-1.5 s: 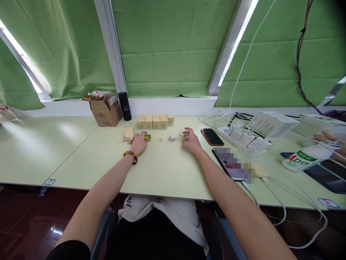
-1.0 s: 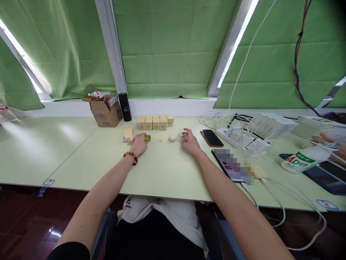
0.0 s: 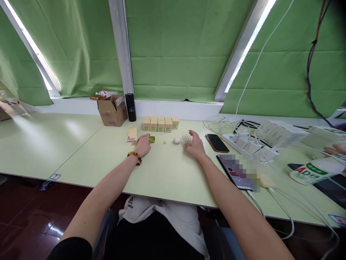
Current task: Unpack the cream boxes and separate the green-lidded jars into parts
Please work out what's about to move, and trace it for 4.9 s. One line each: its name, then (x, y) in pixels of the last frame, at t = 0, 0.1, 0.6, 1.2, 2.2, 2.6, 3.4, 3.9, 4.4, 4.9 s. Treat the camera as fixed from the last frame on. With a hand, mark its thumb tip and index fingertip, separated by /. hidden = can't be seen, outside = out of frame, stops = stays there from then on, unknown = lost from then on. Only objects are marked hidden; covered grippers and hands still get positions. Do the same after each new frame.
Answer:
cream carton with green label: (175, 123) (175, 123) (175, 123) (175, 123) (175, 124) (178, 124) (167, 147) (166, 150) (169, 144) (165, 149)
left hand: (149, 143)/(151, 135) (149, 143)/(150, 135) (151, 140)/(156, 134) (148, 142)/(151, 135) (164, 151)/(172, 152) (162, 146)/(169, 147) (144, 138)/(137, 131) (145, 132)/(145, 124) (160, 150)/(168, 134) (160, 150)/(165, 140)
right hand: (186, 143)/(189, 131) (186, 142)/(189, 131) (171, 142)/(167, 144) (166, 142)/(162, 143) (176, 127)/(177, 120) (179, 124)/(181, 118) (167, 151)/(168, 144) (166, 156)/(169, 142) (170, 145)/(173, 140) (166, 152)/(170, 144)

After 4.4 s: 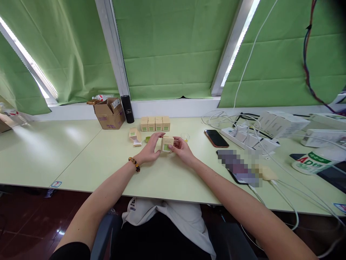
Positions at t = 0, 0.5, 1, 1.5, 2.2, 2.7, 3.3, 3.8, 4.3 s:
left hand: (159, 150)/(166, 134) (159, 150)/(164, 140) (154, 148)/(158, 138) (153, 147)/(157, 138) (169, 151)/(166, 135) (165, 149)/(168, 139) (165, 150)/(171, 140) stops
right hand: (168, 145)/(171, 139) (165, 152)/(169, 143) (174, 149)/(173, 140) (166, 151)/(170, 139) (167, 146)/(172, 136) (170, 144)/(173, 135) (170, 149)/(172, 133) (172, 148)/(173, 134) (183, 140)/(177, 133)

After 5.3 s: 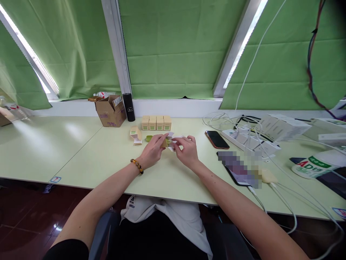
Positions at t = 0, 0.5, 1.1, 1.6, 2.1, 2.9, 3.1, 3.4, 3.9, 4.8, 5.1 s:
cream carton with green label: (165, 142) (165, 141) (156, 130) (159, 131) (170, 135) (170, 135) (170, 135) (170, 135) (171, 134) (172, 134) (176, 136)
green jar lid: hidden (172, 141) (171, 146) (166, 155) stops
clear outer jar: hidden hidden (168, 149) (166, 160) stops
left hand: (163, 147)/(169, 132) (163, 145)/(171, 134) (157, 137)/(151, 123) (153, 133)/(157, 131) (158, 134)/(164, 130) (165, 142)/(165, 131) (165, 143)/(166, 132) (166, 145)/(166, 132) (166, 144)/(166, 133) (165, 141)/(165, 133) (164, 139)/(164, 135)
right hand: (173, 142)/(171, 142) (174, 138)/(176, 142) (172, 141)/(174, 143) (169, 145)/(168, 143) (173, 140)/(170, 138) (171, 140)/(171, 135) (170, 142)/(172, 135) (171, 141)/(172, 135) (174, 139)/(173, 137) (176, 137)/(175, 134) (177, 136)/(179, 133)

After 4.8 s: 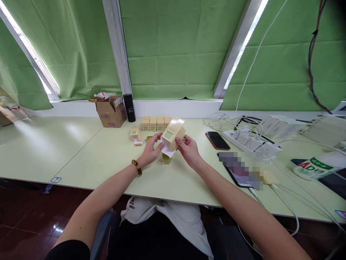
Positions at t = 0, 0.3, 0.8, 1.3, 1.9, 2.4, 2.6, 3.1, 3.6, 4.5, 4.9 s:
cream carton with green label: (172, 135) (176, 137) (169, 145) (171, 146) (139, 110) (122, 135) (125, 135) (127, 135) stops
green jar lid: (167, 157) (167, 157) (167, 157) (167, 157) (167, 157) (167, 157) (167, 157) (167, 157) (167, 157) (165, 142) (166, 142)
clear outer jar: (167, 162) (167, 162) (167, 162) (167, 162) (167, 162) (167, 162) (167, 162) (167, 162) (167, 162) (166, 145) (167, 145)
left hand: (165, 142)/(165, 134) (164, 140)/(164, 136) (164, 142)/(164, 140) (162, 146)/(163, 146) (140, 118)/(132, 115) (120, 137)/(116, 136) (125, 136)/(119, 134) (125, 133)/(121, 132) (157, 145)/(162, 137) (163, 141)/(163, 135) (164, 143)/(164, 135)
right hand: (176, 137)/(175, 135) (178, 137)/(180, 134) (175, 147)/(176, 143) (173, 145)/(178, 138) (175, 143)/(177, 138) (174, 144)/(175, 138) (174, 145)/(175, 139) (174, 145)/(174, 139) (174, 155)/(169, 146) (168, 151)/(170, 139) (164, 152)/(169, 139)

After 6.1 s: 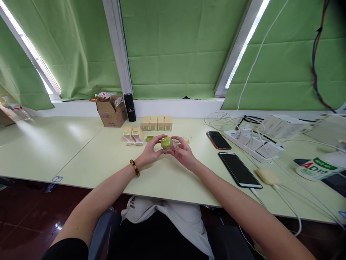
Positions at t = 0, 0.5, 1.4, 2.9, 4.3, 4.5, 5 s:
green jar lid: (167, 142) (167, 143) (163, 146) (156, 137) (161, 148) (163, 146) (164, 145)
clear outer jar: (168, 147) (168, 148) (169, 148) (195, 137) stops
white inner cup: hidden hidden hidden (159, 139) (166, 148) stops
left hand: (167, 150)/(167, 137) (168, 149)/(166, 138) (161, 141)/(161, 143) (152, 134)/(153, 137) (164, 146)/(163, 148) (162, 142)/(164, 139) (165, 147)/(168, 141)
right hand: (173, 144)/(172, 139) (170, 148)/(168, 139) (164, 152)/(165, 143) (200, 141)/(197, 140) (165, 151)/(162, 145) stops

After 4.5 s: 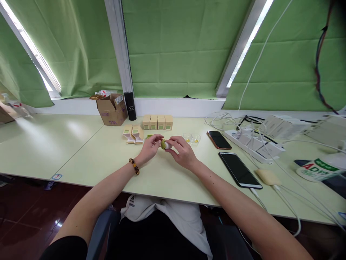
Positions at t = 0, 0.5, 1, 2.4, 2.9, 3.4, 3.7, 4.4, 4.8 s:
green jar lid: (163, 145) (164, 144) (164, 144) (164, 144) (164, 144) (165, 143) (164, 140) (158, 134) (157, 133)
white inner cup: (168, 145) (167, 146) (167, 146) (168, 146) (167, 146) (170, 142) (180, 135) (179, 137) (173, 130)
left hand: (162, 141)/(164, 138) (165, 146)/(168, 141) (164, 146)/(167, 141) (164, 146)/(168, 140) (163, 146)/(168, 143) (167, 148)/(168, 139) (164, 144)/(164, 136) (159, 137)/(156, 130) (158, 136)/(156, 130)
right hand: (167, 148)/(163, 142) (167, 148)/(163, 143) (167, 148)/(164, 140) (167, 148)/(164, 140) (168, 147)/(163, 141) (171, 145)/(168, 139) (183, 133)/(179, 132) (174, 140)/(177, 131) (173, 134)/(171, 127)

